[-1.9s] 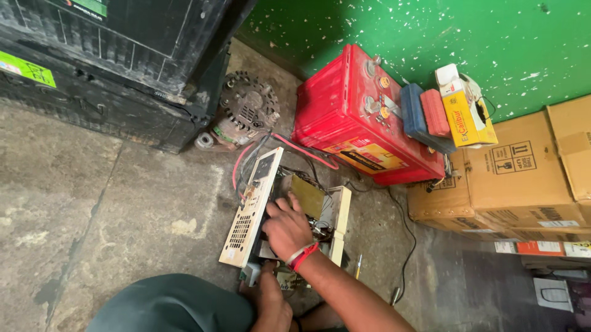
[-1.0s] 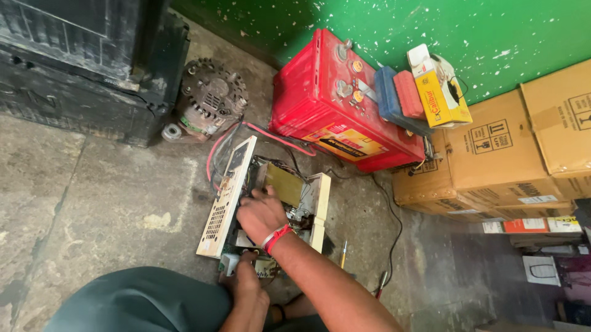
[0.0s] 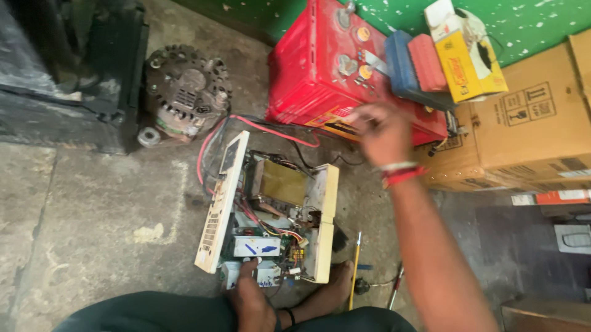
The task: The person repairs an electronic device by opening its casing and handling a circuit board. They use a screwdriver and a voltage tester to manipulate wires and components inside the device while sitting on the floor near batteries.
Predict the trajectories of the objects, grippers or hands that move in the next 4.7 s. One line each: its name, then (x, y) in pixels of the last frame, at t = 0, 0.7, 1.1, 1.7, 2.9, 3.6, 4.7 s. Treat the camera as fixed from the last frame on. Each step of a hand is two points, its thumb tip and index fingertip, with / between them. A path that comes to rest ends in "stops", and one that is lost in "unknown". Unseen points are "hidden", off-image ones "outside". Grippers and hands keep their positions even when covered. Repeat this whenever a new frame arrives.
small metal screw: hidden (369, 103) (360, 119) (234, 223) hidden hidden hidden
left hand: (255, 262)/(247, 254) (255, 262)/(244, 254) (255, 260)/(243, 256) (256, 262)/(244, 255) (254, 259)/(240, 257) (255, 256)/(237, 261) (254, 260)/(243, 254)
right hand: (353, 120)/(351, 117) (370, 104)/(371, 97) (366, 122)/(358, 115) (248, 227)/(237, 223) (239, 217)/(237, 217) (240, 218)/(236, 214) (248, 224)/(244, 222)

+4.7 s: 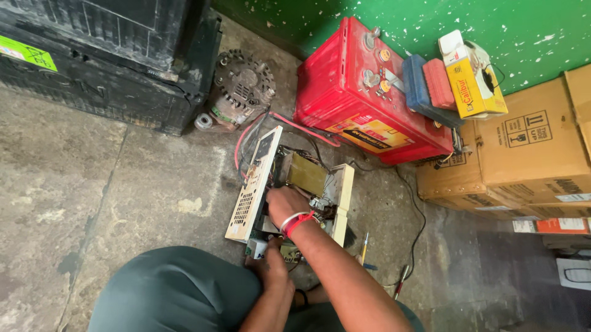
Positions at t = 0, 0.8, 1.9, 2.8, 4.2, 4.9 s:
left hand: (277, 239)/(267, 234) (277, 240)/(263, 238) (272, 250)/(262, 243) (276, 249)/(268, 242) (278, 246)/(269, 238) (267, 244)/(266, 239)
right hand: (275, 206)/(272, 204) (279, 211)/(277, 212) (292, 220)/(279, 211) (293, 220)/(277, 211) (287, 224)/(273, 207) (342, 233)/(334, 224)

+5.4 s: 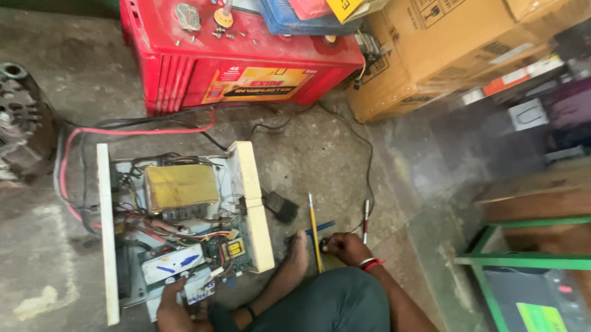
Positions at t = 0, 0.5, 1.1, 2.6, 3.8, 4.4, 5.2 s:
green circuit board with silver heat sinks: (189, 271) (164, 275) (200, 270) (208, 278) (210, 276) (198, 283) (198, 281)
metal nut driver with red bands: (366, 224) (366, 224) (406, 238) (171, 290) (126, 286) (128, 283) (149, 263)
red and silver double-ended nut driver: hidden hidden (410, 234) outside (85, 313) (54, 328) (108, 287)
left hand: (174, 287)/(173, 284) (286, 231)/(294, 231) (189, 281)/(190, 276) (193, 291)/(183, 285) (202, 285)/(197, 278) (189, 293)/(181, 283) (191, 291)/(182, 279)
right hand: (326, 250)/(328, 249) (356, 247)/(353, 241) (399, 233)/(390, 219) (188, 304)/(185, 327) outside/(95, 318) outside (64, 301)/(88, 284)

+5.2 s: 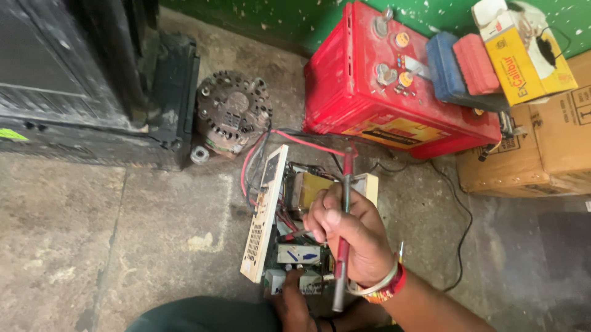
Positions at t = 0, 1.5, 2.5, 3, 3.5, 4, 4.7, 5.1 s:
green circuit board with silver heat sinks: (303, 267) (301, 274) (295, 273) (299, 263) (298, 253) (298, 255) (298, 255) (287, 251)
metal nut driver with red bands: (300, 233) hidden hidden (426, 290) stops
red and silver double-ended nut driver: (344, 229) (349, 241) (318, 249) (532, 271) (421, 240) (394, 262) (425, 292) (425, 292)
left hand: (298, 272)/(289, 261) (296, 270)/(288, 263) (289, 269)/(289, 261) (293, 265)/(284, 258) (285, 254)/(284, 249) (291, 252)/(298, 256) (275, 249)/(286, 247) (270, 248)/(273, 245)
right hand: (326, 226)/(324, 224) (333, 238)/(310, 240) (311, 268)/(300, 251) (511, 264)/(507, 249) (411, 239)/(406, 235) (382, 253)/(388, 259) (371, 248)/(374, 230) (337, 284)/(340, 241)

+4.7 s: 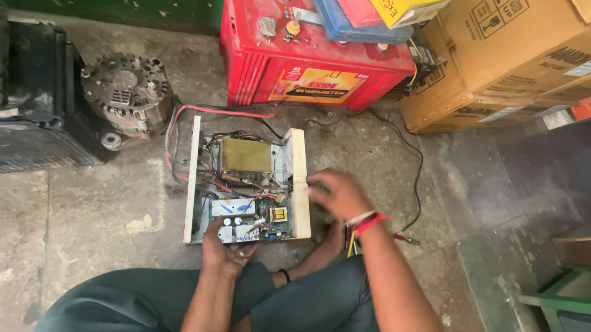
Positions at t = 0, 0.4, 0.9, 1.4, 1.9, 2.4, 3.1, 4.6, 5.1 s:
green circuit board with silver heat sinks: (248, 221) (241, 221) (236, 218) (237, 218) (242, 214) (244, 218) (242, 215) (235, 228) (232, 227)
left hand: (220, 218)/(237, 217) (221, 221)/(227, 219) (211, 217)/(220, 212) (213, 214)/(226, 205) (220, 217)/(232, 214) (224, 221)/(229, 226) (229, 227)/(232, 227) (228, 233)/(223, 230) (228, 235)/(218, 229)
right hand: (308, 197)/(313, 181) (286, 239)/(282, 198) (300, 192)/(300, 176) (283, 239)/(288, 211) (281, 223)/(278, 214) (281, 221)/(274, 210) (281, 224)/(271, 209) (220, 217)/(210, 184) (220, 214)/(212, 194)

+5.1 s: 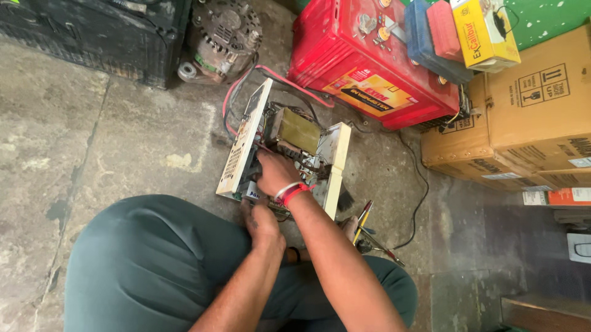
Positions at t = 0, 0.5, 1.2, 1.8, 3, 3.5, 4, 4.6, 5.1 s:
green circuit board with silver heat sinks: (266, 192) (269, 186) (268, 184) stops

